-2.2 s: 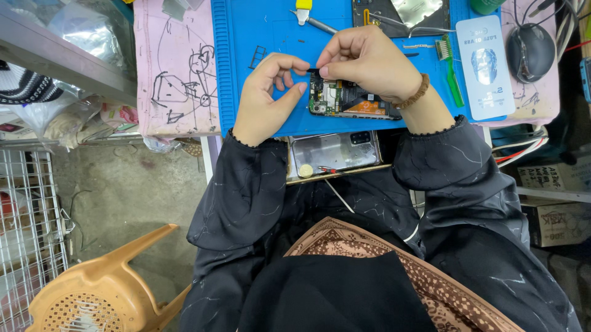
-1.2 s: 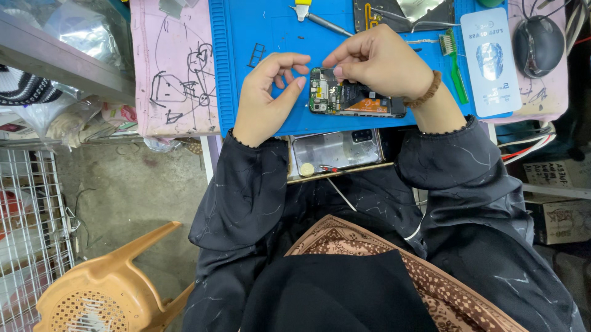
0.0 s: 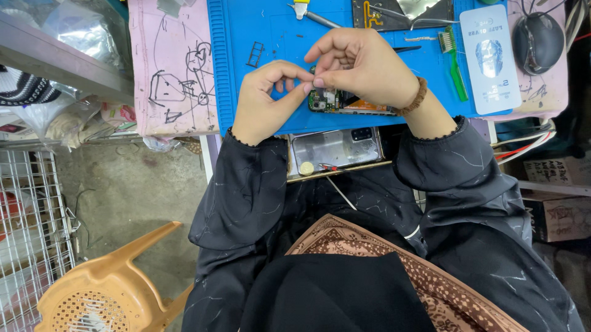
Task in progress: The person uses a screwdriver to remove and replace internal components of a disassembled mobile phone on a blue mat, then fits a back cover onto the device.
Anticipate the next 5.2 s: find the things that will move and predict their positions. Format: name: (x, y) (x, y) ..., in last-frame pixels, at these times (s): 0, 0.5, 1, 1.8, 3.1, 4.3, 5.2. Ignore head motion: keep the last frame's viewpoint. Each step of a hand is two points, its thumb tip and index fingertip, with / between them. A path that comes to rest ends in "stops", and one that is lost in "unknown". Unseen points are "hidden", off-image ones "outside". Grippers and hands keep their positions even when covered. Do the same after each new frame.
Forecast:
left hand: (310, 87)/(309, 80) (306, 87)/(306, 73) (313, 102)/(315, 80) (311, 99)/(313, 78) (313, 98)/(308, 57) (311, 92)/(290, 39) (310, 86)/(297, 49)
right hand: (318, 83)/(311, 62) (325, 75)/(321, 64) (319, 86)/(311, 69) (316, 76)/(304, 60) (324, 81)/(312, 59) (314, 95)/(319, 78) (333, 111)/(314, 108)

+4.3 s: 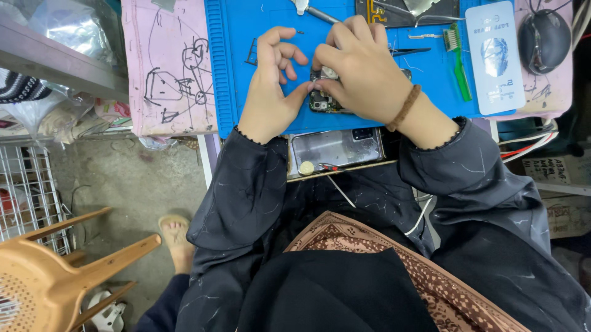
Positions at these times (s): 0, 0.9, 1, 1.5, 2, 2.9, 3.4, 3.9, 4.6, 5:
grey screwdriver with red cap: (323, 16) (323, 16) (323, 16) (323, 16) (323, 16) (323, 16) hidden hidden (324, 12) (354, 6)
yellow-handled pry tool: (301, 4) (301, 4) (301, 4) (301, 4) (301, 4) (301, 4) (301, 4) (301, 4) (301, 4) outside
left hand: (313, 86)/(292, 30) (312, 80)/(299, 41) (314, 79)/(300, 41) (308, 83)/(297, 50) (314, 92)/(304, 48) (308, 78)/(297, 36) (331, 55)/(337, 43) (336, 53)/(341, 17) (312, 78)/(333, 77) (275, 38)/(292, 14)
right hand: (316, 90)/(321, 71) (335, 106)/(316, 102) (335, 106)/(315, 102) (345, 89)/(320, 93) (339, 100)/(322, 100) (390, 6)/outside outside/(348, 16) outside/(345, 13) (337, 21)/(343, 16) (371, 11)/(373, 8)

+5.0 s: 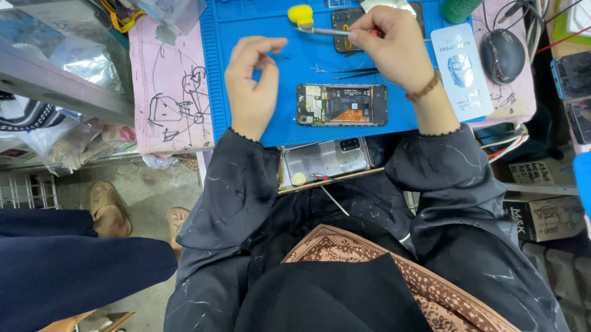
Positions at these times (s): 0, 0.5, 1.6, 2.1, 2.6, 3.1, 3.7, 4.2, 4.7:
grey screwdriver with red cap: (337, 32) (332, 35) (312, 55) (295, 59) (302, 61) (329, 51) (337, 53) (355, 83) (359, 78)
yellow-handled pry tool: (301, 16) (245, 27) stops
left hand: (267, 62)/(282, 42) (303, 44)/(308, 29) (220, 42)/(219, 32) (243, 64)/(243, 54) (249, 63)/(249, 55) (288, 91)/(294, 73) (287, 83)/(287, 76) (290, 89)/(296, 74) (289, 107)/(305, 106)
right hand: (352, 36)/(354, 34) (340, 36)/(341, 30) (323, 53)/(325, 46) (305, 50)/(312, 44) (313, 48)/(317, 45) (350, 34)/(346, 33) (360, 33)/(356, 36) (376, 65)/(370, 64) (381, 61)/(374, 55)

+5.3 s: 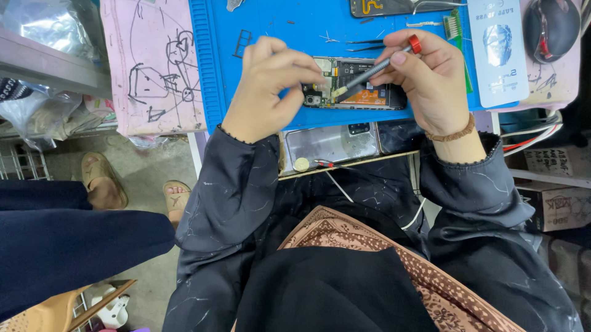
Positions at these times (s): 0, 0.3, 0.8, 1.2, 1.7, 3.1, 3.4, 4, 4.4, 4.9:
grey screwdriver with red cap: (372, 71) (360, 64) (405, 50) (457, 75) (443, 83) (449, 93) (439, 100) (420, 93) (428, 86) (429, 91)
left hand: (292, 89)/(314, 85) (280, 81)/(304, 75) (296, 86)/(318, 78) (330, 100)/(345, 88) (374, 120)/(386, 103) (376, 122)/(391, 109) (375, 122)/(389, 108) (374, 121)/(387, 100) (356, 108)/(361, 87) (347, 105)/(350, 92)
right hand: (398, 54)/(387, 40) (381, 49)/(372, 33) (438, 37)/(429, 19) (493, 61)/(486, 40) (477, 70)/(470, 46) (466, 88)/(479, 49) (454, 101)/(468, 54) (414, 109)/(445, 86) (425, 99)/(463, 76) (411, 90)/(460, 57)

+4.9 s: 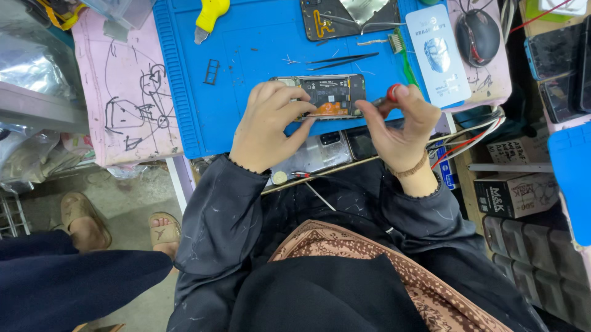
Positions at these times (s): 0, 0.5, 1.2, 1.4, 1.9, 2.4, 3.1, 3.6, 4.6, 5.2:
grey screwdriver with red cap: (379, 102) (371, 101) (370, 104) (378, 101) (365, 102) (382, 92) (413, 98) (354, 63) (304, 59) (301, 63)
left hand: (310, 122)/(311, 110) (310, 123)/(311, 110) (216, 69)/(219, 56) (216, 71)/(214, 59) (232, 83)/(230, 74) (221, 79)/(224, 69) (229, 74)/(227, 71) (241, 72)/(224, 54) (252, 85)/(207, 69) (253, 87)/(207, 71)
right hand: (365, 104)/(397, 72) (373, 114)/(392, 91) (374, 118)/(393, 92) (363, 105)/(407, 84) (366, 114)/(384, 89) (373, 100)/(413, 79) (399, 100)/(446, 84) (351, 66)/(382, 41) (306, 60)/(330, 36) (301, 64)/(324, 38)

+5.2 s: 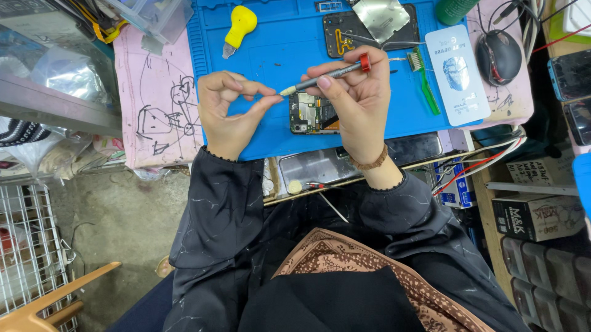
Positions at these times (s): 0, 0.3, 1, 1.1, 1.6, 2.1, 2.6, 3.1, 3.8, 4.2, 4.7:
grey screwdriver with red cap: (325, 77) (326, 76) (330, 71) (329, 73) (327, 81) (323, 83) (321, 72) (311, 69) (317, 66) (312, 66) (311, 68)
left hand: (277, 98)/(237, 84) (275, 96)/(234, 83) (266, 90)/(226, 80) (264, 89)/(224, 79) (260, 91)/(232, 66) (261, 90)/(240, 60) (274, 102)/(257, 75) (281, 103)/(255, 79) (274, 102)/(258, 84) (275, 102)/(258, 84) (273, 104)/(262, 74)
right hand: (325, 78)/(348, 54) (326, 76)/(348, 53) (332, 70)/(354, 49) (330, 73)/(353, 50) (328, 82)/(352, 58) (323, 86)/(350, 69) (319, 74)/(347, 20) (305, 76)/(324, 19) (313, 73)/(339, 22) (311, 71)/(327, 26) (311, 69)/(331, 27)

